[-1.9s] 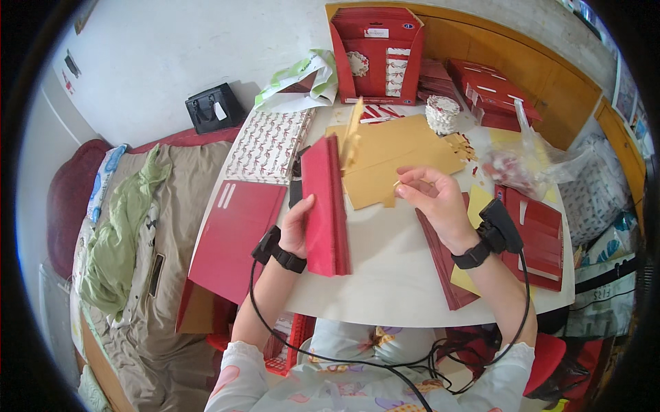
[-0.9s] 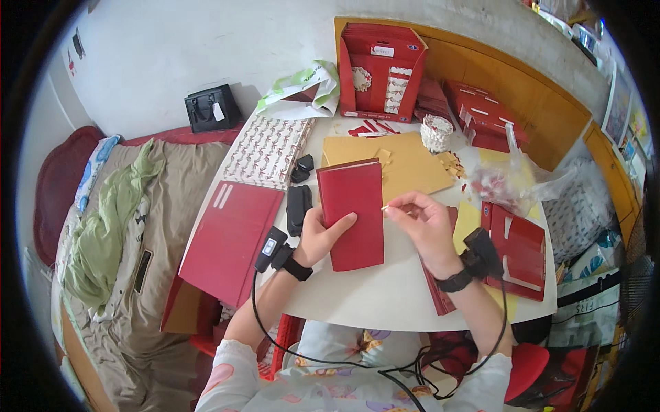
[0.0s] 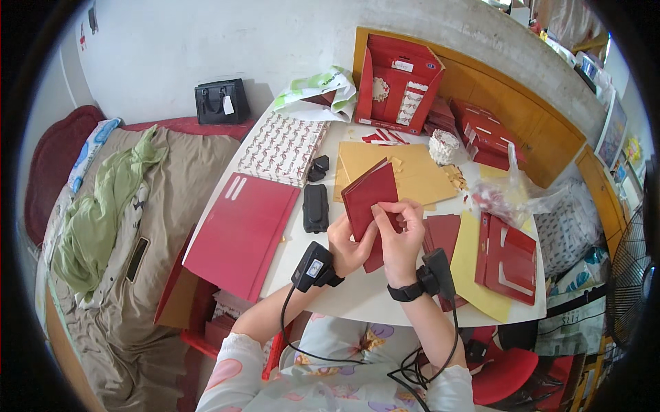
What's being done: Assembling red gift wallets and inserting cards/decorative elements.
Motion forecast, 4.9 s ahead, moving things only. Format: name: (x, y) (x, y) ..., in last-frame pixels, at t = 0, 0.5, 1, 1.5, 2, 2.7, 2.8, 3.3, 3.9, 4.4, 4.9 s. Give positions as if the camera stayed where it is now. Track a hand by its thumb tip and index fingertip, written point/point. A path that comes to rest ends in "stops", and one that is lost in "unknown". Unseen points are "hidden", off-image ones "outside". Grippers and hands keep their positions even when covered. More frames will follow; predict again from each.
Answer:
stack of red cards: (371, 208) (382, 221) (365, 207) (344, 220) (346, 220) (361, 224) (361, 223) (362, 223) (372, 235) (398, 245) (398, 245)
yellow adhesive pad strip: (397, 167) (397, 167) (397, 167) (397, 167) (397, 167) (380, 174) (381, 174) (381, 177) (388, 178) stops
small adhesive square: hidden hidden hidden hidden hidden hidden hidden hidden (409, 213) (402, 229) (403, 225)
left hand: (373, 221)/(372, 209) (379, 221)/(380, 207) (347, 200)/(352, 200) (339, 199)/(339, 198) (342, 201)/(340, 195) (353, 205)/(358, 202) (350, 205)/(356, 203) (346, 203)/(352, 201) (368, 215)/(364, 202) (396, 234)/(396, 227) (394, 231)/(394, 226)
right hand: (372, 211)/(382, 207) (392, 220)/(397, 215) (359, 232)/(362, 224) (400, 206)/(399, 202) (380, 210)/(382, 208) (380, 211)/(382, 208) (378, 208)/(380, 206) (380, 205)/(381, 204) (414, 214)/(414, 213) (409, 228)/(410, 221) (407, 230)/(412, 222)

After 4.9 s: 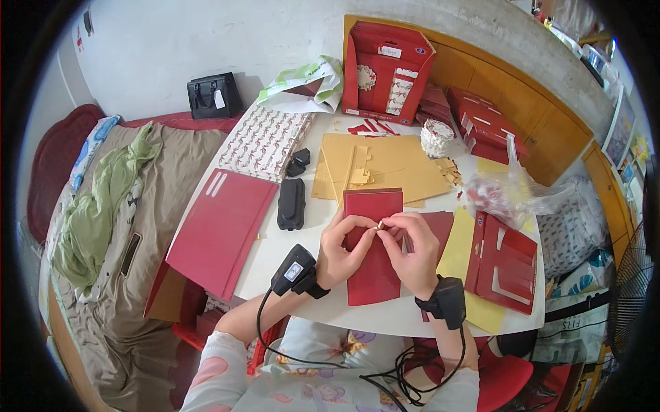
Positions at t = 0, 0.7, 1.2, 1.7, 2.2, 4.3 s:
right hand: (384, 231)/(389, 222) (388, 231)/(390, 224) (386, 232)/(389, 224) (383, 238)/(385, 231) (386, 230)/(387, 223) (411, 188)/(413, 186)

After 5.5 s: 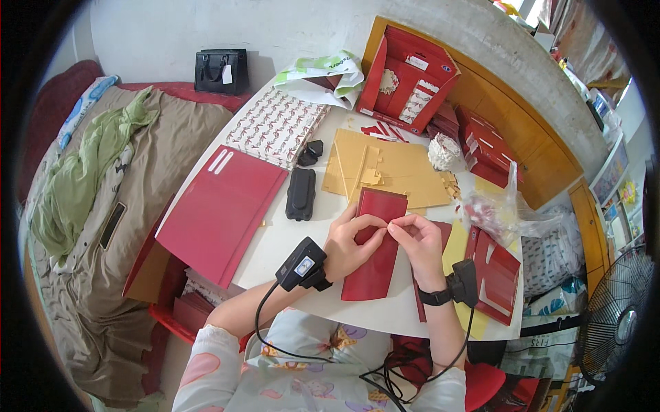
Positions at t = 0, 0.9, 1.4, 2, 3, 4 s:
left hand: (381, 231)/(382, 223) (380, 231)/(380, 225) (378, 230)/(377, 226) (376, 228)/(375, 226) (372, 217)/(344, 179) (371, 215)/(368, 195)
right hand: (392, 226)/(392, 224) (393, 232)/(397, 226) (392, 234)/(397, 228) (394, 243)/(396, 235) (451, 191)/(453, 189) (383, 222)/(387, 217)

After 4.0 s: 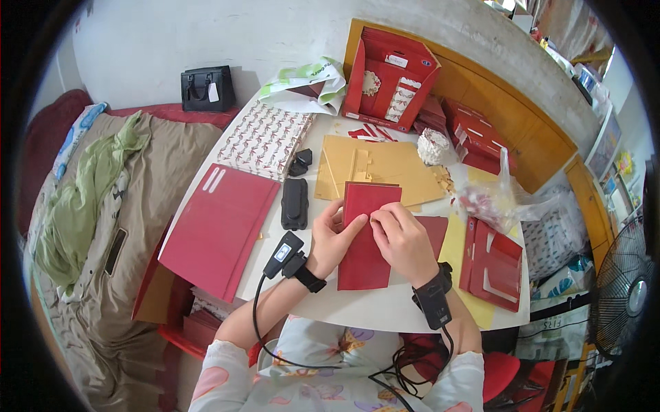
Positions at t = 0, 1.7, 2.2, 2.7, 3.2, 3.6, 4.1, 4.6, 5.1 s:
stack of red cards: (368, 237) (375, 247) (375, 246) (372, 248) (379, 257) stops
small adhesive square: hidden hidden hidden (377, 228) (384, 237) stops
left hand: (364, 218)/(359, 198) (371, 227)/(372, 216) (370, 226)/(372, 216) (365, 229)/(368, 223) (372, 236)/(376, 230) stops
right hand: (377, 223)/(379, 217) (386, 230)/(387, 223) (386, 229)/(387, 223) (423, 203)/(426, 202) (450, 179)/(453, 180) (451, 175)/(451, 176) (439, 147)/(444, 140) (431, 149)/(437, 142) (453, 140)/(454, 142)

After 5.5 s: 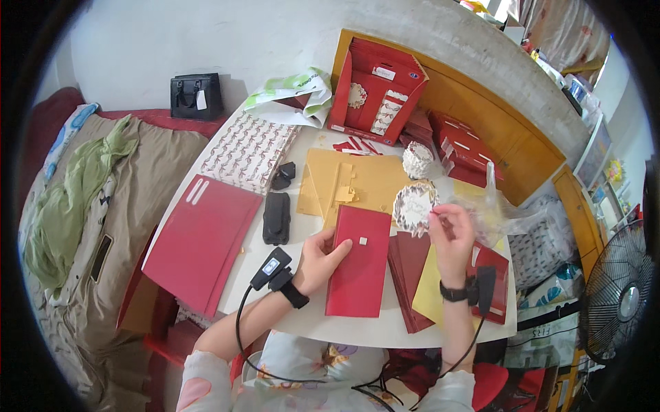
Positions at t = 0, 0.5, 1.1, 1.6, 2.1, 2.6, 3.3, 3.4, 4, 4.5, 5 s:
stack of red cards: (359, 262) (363, 264) (357, 267) (355, 264) (347, 251) (356, 265) (359, 267) (359, 266) (363, 268) (361, 268) (358, 267)
small adhesive square: hidden hidden hidden hidden (350, 231) hidden hidden hidden (367, 248) (362, 248) (360, 248)
round white wreath decoration: (416, 207) (371, 245) (360, 251) (352, 246) hidden hidden hidden hidden hidden hidden hidden
left hand: (350, 241)/(354, 234) (349, 242)/(357, 235) (356, 249)/(357, 235) (353, 244)/(351, 225) (349, 243)/(351, 226) (355, 252)/(356, 231) (355, 255)/(356, 235) stops
right hand: (434, 215)/(437, 209) (386, 249)/(392, 232) (377, 255)/(383, 237) (363, 273)/(374, 259) (360, 261)/(363, 249) (367, 255)/(366, 247) (370, 254)/(370, 248) (370, 254)/(369, 249) (440, 192)/(441, 191) (443, 189)/(445, 188) (424, 162)/(429, 152)

